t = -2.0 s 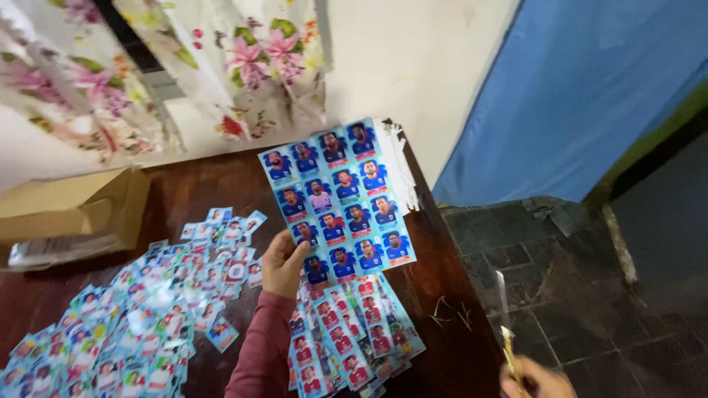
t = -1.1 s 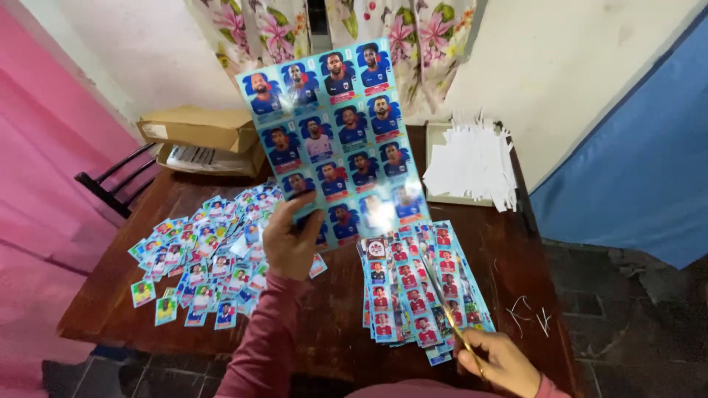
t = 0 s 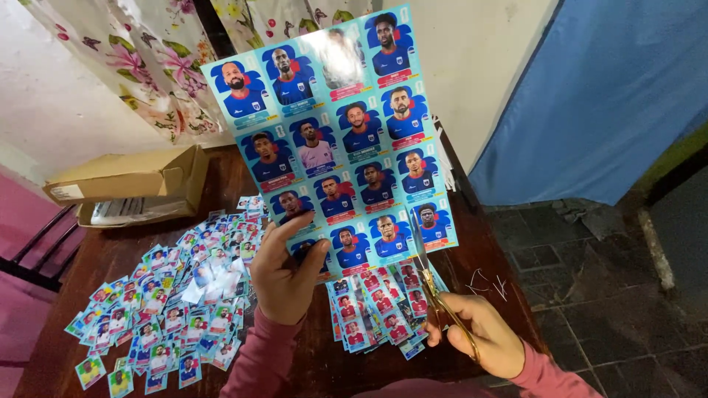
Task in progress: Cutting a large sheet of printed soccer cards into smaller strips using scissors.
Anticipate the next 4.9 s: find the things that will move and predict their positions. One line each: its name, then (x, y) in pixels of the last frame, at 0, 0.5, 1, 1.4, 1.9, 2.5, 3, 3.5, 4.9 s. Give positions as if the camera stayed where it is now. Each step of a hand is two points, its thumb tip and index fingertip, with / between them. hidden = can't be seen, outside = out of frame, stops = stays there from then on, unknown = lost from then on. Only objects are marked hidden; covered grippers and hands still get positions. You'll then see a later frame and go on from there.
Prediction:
sheet of blue soccer cards: (337, 149) (337, 151) (337, 150) (338, 151) (337, 150) (332, 151) (337, 159) (332, 174) (358, 241)
gold-handled scissors: (431, 285) (431, 285) (431, 286) (432, 287) (431, 287) (431, 287) (431, 288) (426, 291) (424, 311)
left hand: (327, 245)/(311, 217) (327, 247)/(311, 219) (328, 247)/(309, 219) (327, 247)/(311, 220) (326, 248)/(310, 221) (327, 249)/(308, 222) (329, 252)/(313, 227) (324, 257)/(310, 232) (342, 301)/(333, 278)
right hand: (447, 330)/(432, 331) (450, 335)/(431, 331) (451, 334)/(432, 332) (456, 337)/(431, 334) (454, 334)/(431, 333) (448, 337)/(433, 331) (435, 333)/(447, 338) (429, 332)/(439, 338) (427, 327)/(426, 342)

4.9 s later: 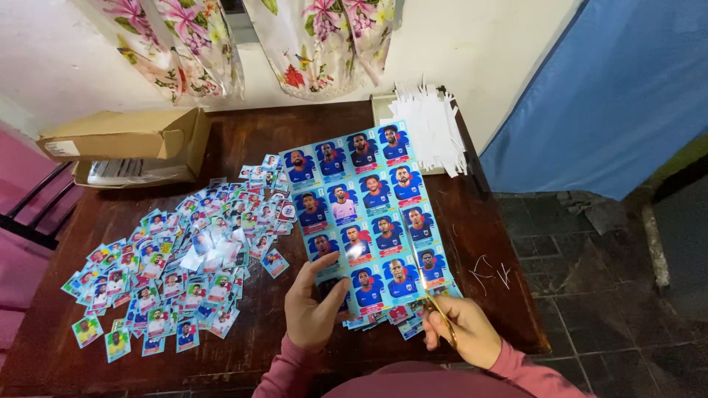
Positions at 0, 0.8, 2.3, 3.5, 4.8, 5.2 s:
sheet of blue soccer cards: (367, 221) (370, 224) (384, 244) (390, 258) (385, 259) (383, 264)
gold-handled scissors: (429, 296) (432, 301) (435, 289) (437, 271) (432, 272) (433, 265)
left hand: (346, 282)/(338, 257) (348, 285)/(338, 259) (361, 306)/(355, 278) (365, 317)/(359, 289) (361, 316)/(355, 290) (362, 320)/(356, 294)
right hand: (431, 313)/(428, 328) (431, 320)/(436, 334) (433, 307)/(421, 309) (430, 282)/(421, 289) (425, 287)/(429, 298) (425, 278)/(428, 288)

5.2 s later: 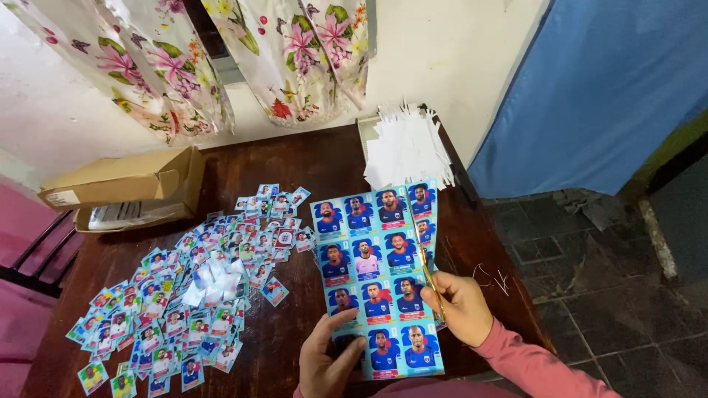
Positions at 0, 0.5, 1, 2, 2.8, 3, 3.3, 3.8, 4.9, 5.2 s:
sheet of blue soccer cards: (378, 281) (372, 287) (342, 282) (310, 180) (264, 195) (261, 196) (281, 214) (278, 217) (295, 195) (293, 195)
gold-handled scissors: (428, 276) (422, 278) (407, 276) (423, 297) (390, 320) (379, 326) (394, 308) (401, 319) (383, 316) (382, 315)
strip of blue soccer cards: hidden (415, 229) (392, 274) stops
left hand: (362, 339)/(354, 314) (363, 342)/(356, 316) (339, 327)/(331, 307) (337, 266)/(315, 238) (282, 267)/(261, 240) (273, 269)/(255, 238) (284, 284)/(270, 250) (296, 286)/(274, 262) (317, 274)/(294, 245) (316, 276)/(293, 247)
right hand: (421, 291)/(426, 300) (416, 291)/(422, 301) (398, 277)/(405, 288) (445, 337)/(435, 330) (398, 373)/(401, 357) (386, 376)/(395, 368) (396, 359)/(395, 349) (418, 372)/(419, 365) (406, 361)/(394, 362) (407, 359)/(394, 361)

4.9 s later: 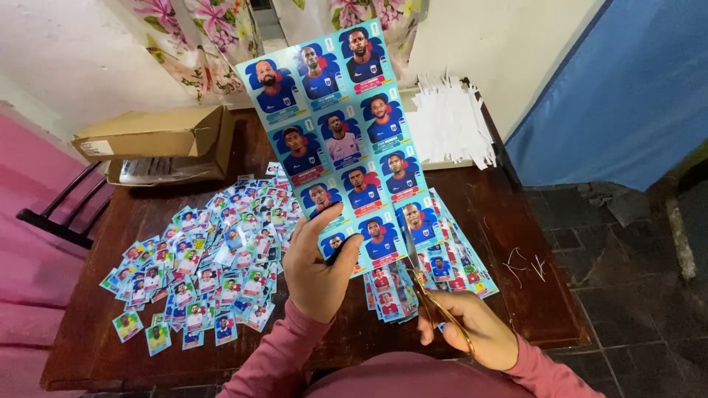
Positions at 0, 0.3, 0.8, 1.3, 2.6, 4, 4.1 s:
sheet of blue soccer cards: (343, 155) (341, 155) (344, 154) (342, 157) (356, 211) (362, 222) (362, 223)
left hand: (359, 238)/(338, 207) (358, 239)/(338, 207) (360, 240)/(339, 208) (358, 240)/(337, 210) (348, 262)/(329, 220) (355, 265)/(337, 224) (345, 257)/(329, 218)
right hand: (445, 329)/(425, 331) (446, 328)/(425, 330) (444, 329)/(429, 330) (430, 329)/(440, 332) (419, 331)/(419, 330) (422, 322)/(434, 324) (416, 325)/(433, 330)

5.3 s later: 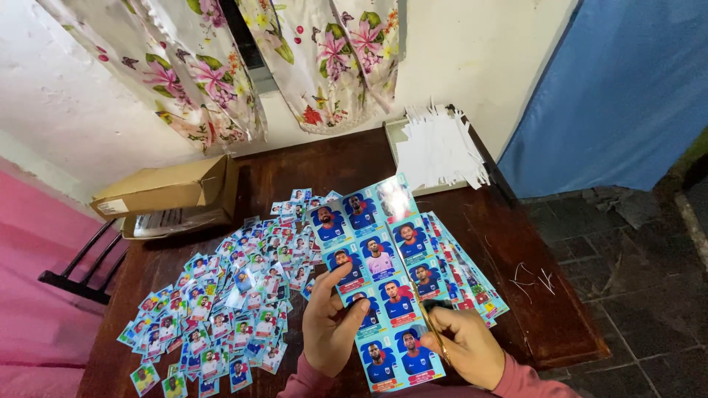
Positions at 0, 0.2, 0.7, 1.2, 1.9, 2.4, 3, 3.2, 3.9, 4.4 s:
sheet of blue soccer cards: (382, 279) (383, 278) (383, 279) (383, 292) (383, 295) (392, 298) (331, 191) (347, 176) (362, 178) (360, 175)
gold-handled scissors: (425, 314) (426, 314) (426, 312) (424, 293) (424, 285) (412, 295) (436, 309) (431, 305) (431, 309) (425, 306)
strip of blue soccer cards: hidden hidden hidden hidden (414, 233) (404, 269) (407, 315) stops
left hand: (364, 303)/(351, 266) (364, 302)/(351, 266) (363, 304)/(350, 265) (373, 314)/(361, 274) (375, 309)/(365, 271) (394, 346)/(387, 317) (354, 259)/(336, 221) (371, 251)/(352, 207) (384, 262)/(366, 214) (383, 266)/(364, 220)
right hand: (419, 338)/(434, 343) (421, 337)/(441, 343) (419, 340)/(442, 341) (418, 307)/(416, 307) (416, 301)/(419, 307) (405, 294)/(417, 307) (450, 343)/(454, 349) (444, 347)/(446, 351) (446, 355)/(441, 353) (446, 364)/(443, 357)

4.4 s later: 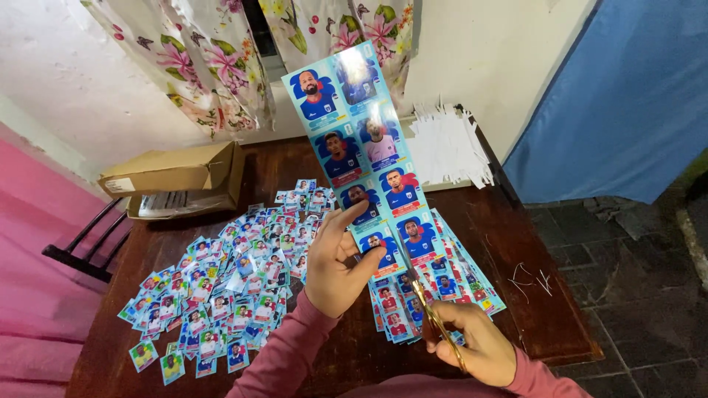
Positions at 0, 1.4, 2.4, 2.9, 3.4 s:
sheet of blue soccer cards: (364, 160) (356, 201) (375, 231) stops
gold-handled scissors: (419, 292) (416, 304) (423, 318) stops
left hand: (381, 249)/(365, 204) (349, 237)/(332, 199) (368, 266)/(358, 226) stops
right hand: (436, 346)/(434, 342) (430, 353)/(445, 354) (422, 341)/(433, 349) stops

